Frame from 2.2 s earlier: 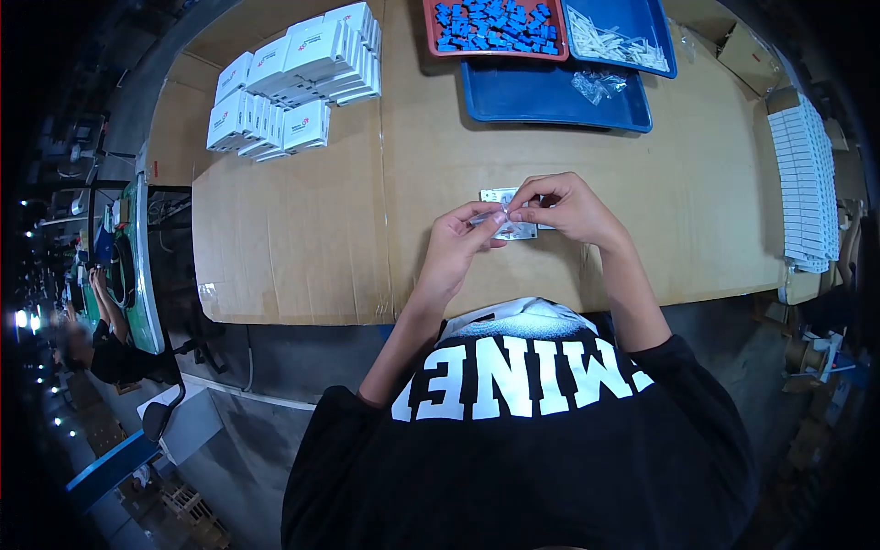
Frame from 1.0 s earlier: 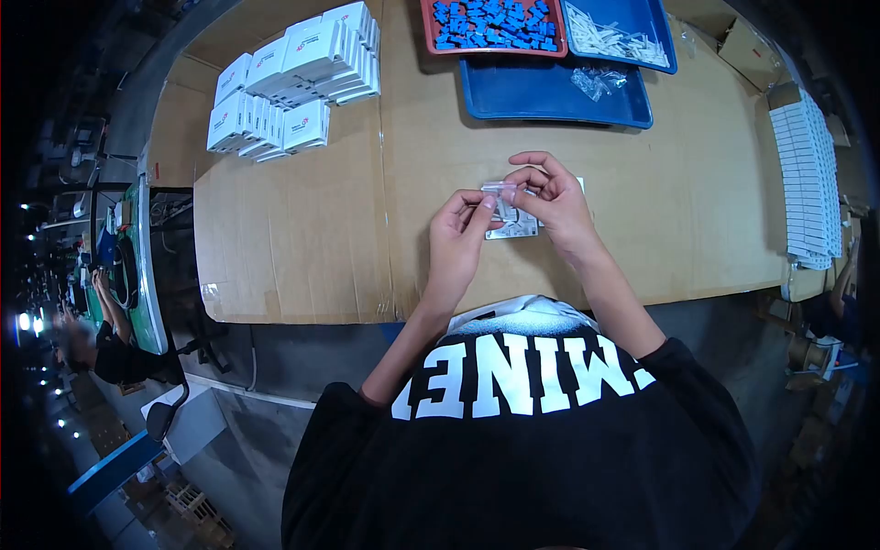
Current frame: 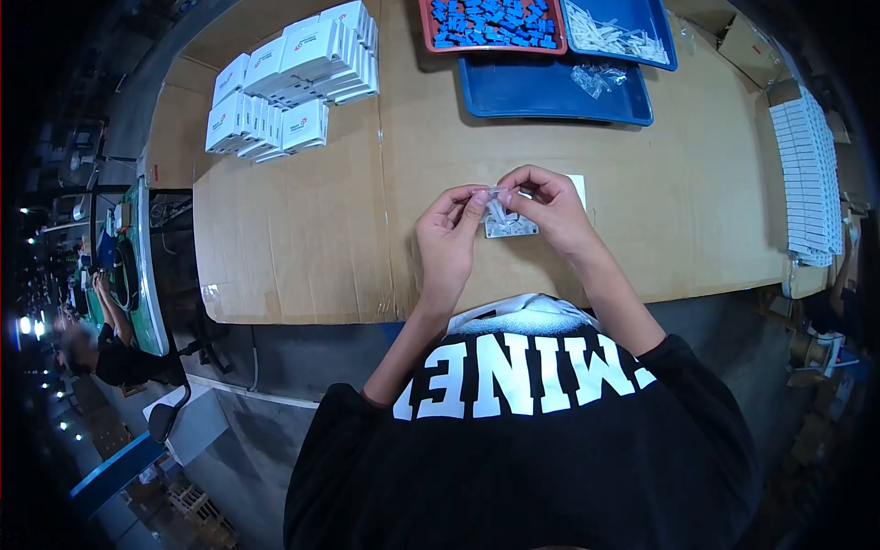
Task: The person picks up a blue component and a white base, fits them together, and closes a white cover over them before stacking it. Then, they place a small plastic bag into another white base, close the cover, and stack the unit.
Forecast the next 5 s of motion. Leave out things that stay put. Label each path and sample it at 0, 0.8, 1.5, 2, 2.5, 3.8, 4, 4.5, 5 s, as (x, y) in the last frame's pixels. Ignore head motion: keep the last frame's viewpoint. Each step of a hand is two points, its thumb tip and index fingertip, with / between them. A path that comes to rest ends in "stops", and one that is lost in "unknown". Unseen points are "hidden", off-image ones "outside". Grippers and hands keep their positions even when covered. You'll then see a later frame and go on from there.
left hand: (481, 195)/(484, 188) (485, 200)/(486, 191) (486, 204)/(487, 194) (494, 206)/(496, 197) (479, 192)/(499, 202) (491, 200)/(487, 182) (471, 194)/(472, 175) (486, 200)/(484, 177) (497, 225)/(499, 208)
right hand: (501, 198)/(499, 193) (508, 202)/(505, 194) (508, 203)/(505, 196) (510, 203)/(510, 198) (527, 216)/(523, 202) (502, 206)/(496, 194) (501, 206)/(495, 189) (517, 197)/(513, 179) (524, 211)/(519, 201)

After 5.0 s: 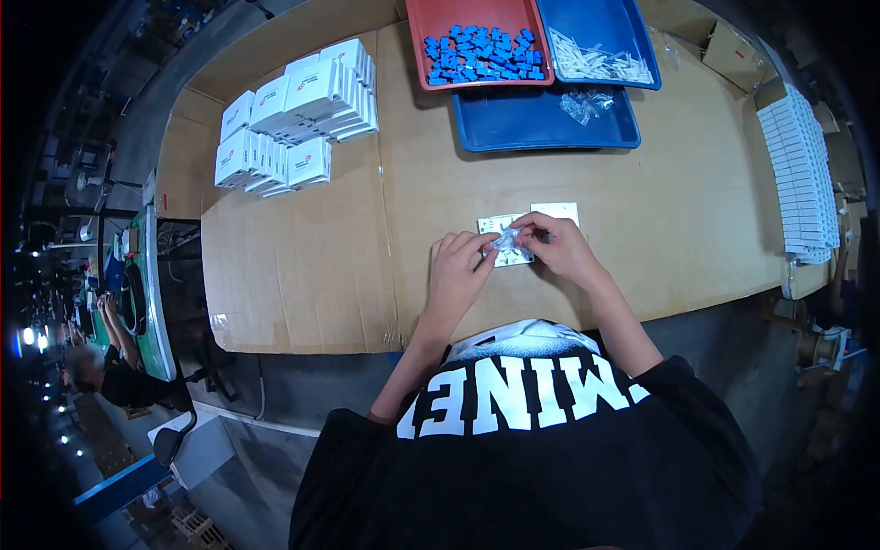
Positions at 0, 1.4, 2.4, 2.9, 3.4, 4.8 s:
left hand: (494, 256)/(495, 239) (491, 258)/(492, 248) (490, 254)/(488, 236) (489, 259)/(469, 218) (499, 269)/(476, 216) (501, 268)/(478, 220)
right hand: (519, 241)/(514, 232) (519, 264)/(525, 260) (513, 264)/(509, 249) (557, 203)/(546, 192) (534, 53)/(527, 43) (569, 87)/(566, 70)

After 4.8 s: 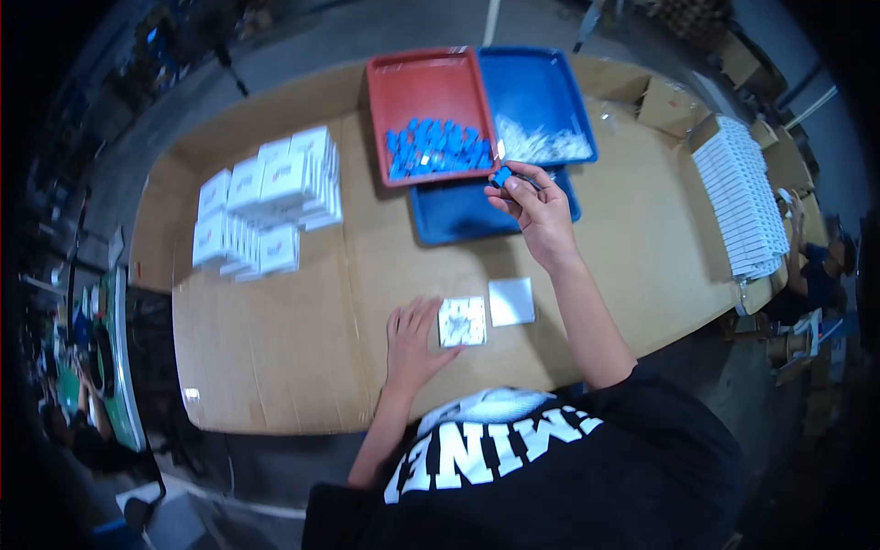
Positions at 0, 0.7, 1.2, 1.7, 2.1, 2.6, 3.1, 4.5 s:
small clear plastic bag of parts: (461, 324) (461, 324) (461, 324) (454, 315) (448, 307) (434, 327) (428, 327) (473, 327)
white square plastic base: (462, 320) (462, 320) (462, 320) (454, 320) (450, 303) (437, 332) (432, 330) (475, 329)
white square cover with logo: (512, 301) (512, 301) (512, 301) (512, 301) (505, 301) (500, 301) (488, 313) (546, 268)
small blue connector: (502, 177) (451, 302) (445, 310) (447, 305) (443, 285) (450, 338) (451, 338) (503, 345)
left hand: (462, 346)/(438, 305) (459, 346)/(434, 300) (460, 345)/(433, 299) (453, 344)/(434, 299) (453, 343)/(431, 302) (417, 331)/(405, 301) (397, 321)/(436, 301) (439, 308)/(477, 287)
right hand: (513, 183)/(511, 166) (454, 312)/(449, 293) (446, 316)/(445, 304) (444, 325)/(445, 304) (513, 322)/(504, 290) (514, 298)/(510, 292) (489, 335)/(489, 305) (571, 256)/(537, 236)

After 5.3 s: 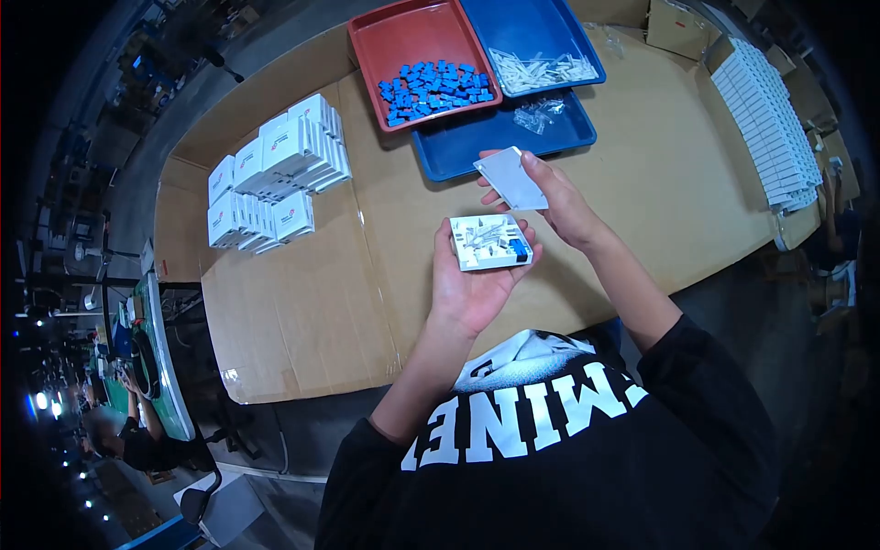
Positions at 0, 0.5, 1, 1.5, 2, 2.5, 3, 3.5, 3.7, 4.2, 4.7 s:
white square plastic base: (490, 242) (495, 237) (494, 238) (495, 241) (484, 240) (488, 245) (489, 247) (495, 256) (495, 258) (495, 260) (479, 265)
white square cover with logo: (512, 179) (494, 194) (481, 202) (484, 216) (472, 218) (469, 222) (467, 224) (471, 235) (472, 234) (473, 239) (494, 255)
left hand: (455, 219)/(508, 208) (460, 216)/(506, 204) (458, 218)/(499, 206) (458, 222)/(502, 211) (452, 221)/(487, 208) (459, 222)/(492, 212) (460, 226)/(495, 215) (469, 231)/(501, 223) (470, 232)/(502, 224) (469, 232)/(503, 226) (461, 229)/(501, 222)
right hand: (527, 149)/(484, 160) (501, 182)/(473, 184) (486, 199)/(466, 199) (480, 220)/(465, 221) (470, 223)/(458, 218) (469, 223)/(459, 225) (471, 227)/(459, 225) (472, 233)/(467, 237) (475, 234)/(468, 239) (477, 240)/(470, 242) (490, 274)/(472, 236)

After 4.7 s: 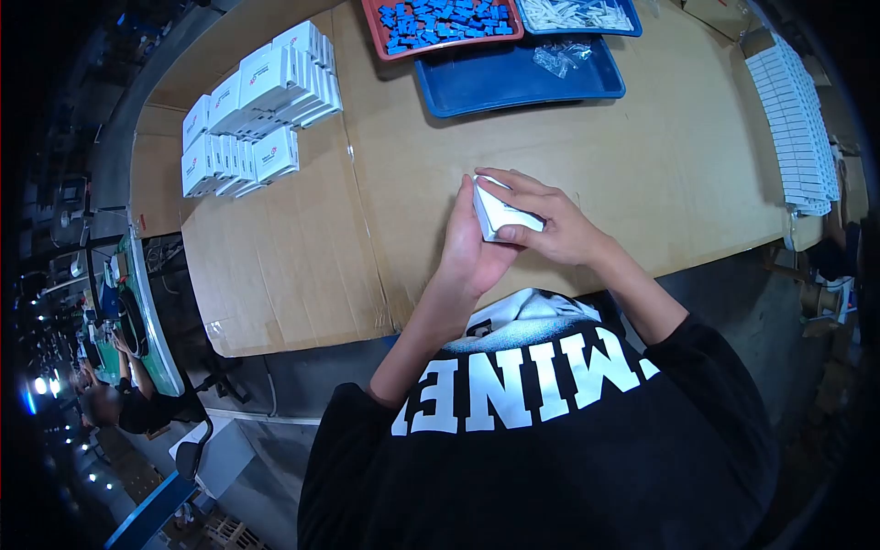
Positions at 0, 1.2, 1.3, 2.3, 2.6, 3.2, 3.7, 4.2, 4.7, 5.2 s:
white square plastic base: (487, 220) (522, 222) (519, 225) (522, 196) (510, 207) (505, 212) (494, 206) (489, 211) (479, 225) (494, 266)
white square cover with logo: (506, 212) (523, 245) (519, 248) (521, 219) (513, 224) (507, 226) (498, 223) (495, 230) (486, 238) (504, 273)
small blue connector: hidden hidden hidden (504, 190) (483, 217) (474, 226) hidden hidden hidden hidden
left hand: (469, 177)/(515, 172) (523, 246)/(526, 207) (522, 253)/(526, 212) (509, 228)/(497, 176) (503, 236)/(499, 191) (497, 240)/(490, 196) (498, 231)/(490, 205) (495, 239)/(481, 209) (479, 251)/(466, 217) (468, 286)/(479, 256)
right hand: (500, 233)/(482, 186) (561, 249)/(537, 203) (558, 253)/(537, 209) (520, 226)/(515, 180) (528, 227)/(521, 187) (522, 231)/(516, 192) (515, 228)/(508, 196) (509, 225)/(502, 190) (519, 256)/(517, 209) (530, 285)/(520, 258)

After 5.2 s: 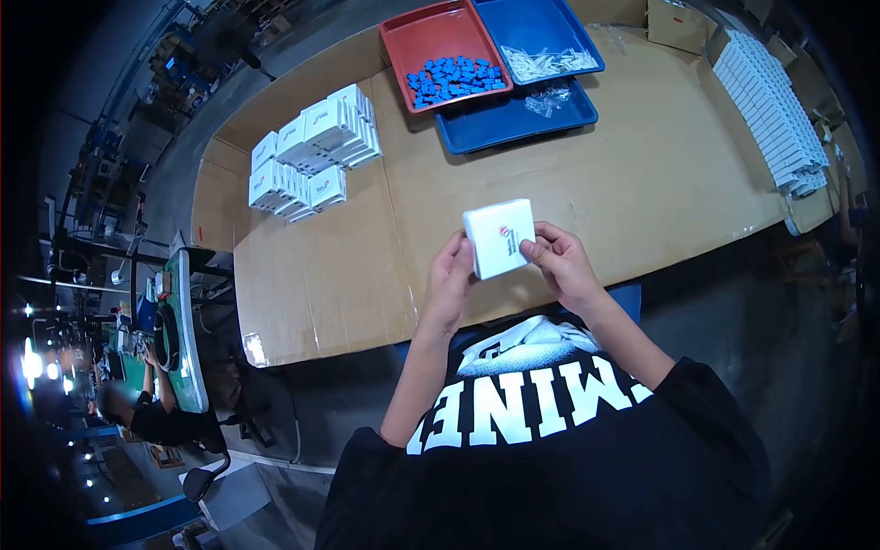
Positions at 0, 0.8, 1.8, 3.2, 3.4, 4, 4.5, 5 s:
white square plastic base: (494, 234) (549, 285) (776, 222) (820, 173) (820, 173) hidden hidden hidden
white square cover with logo: (502, 239) (546, 286) (776, 222) (820, 173) (820, 173) hidden hidden hidden
left hand: (472, 242)/(483, 232) (540, 303)/(523, 283) unknown
right hand: (523, 246)/(515, 232) (547, 327)/(558, 260) (782, 224)/(781, 218) (812, 169)/(816, 175) (813, 169)/(812, 174) (818, 178)/(813, 181) (666, 186)/(662, 182) (571, 173)/(564, 167)

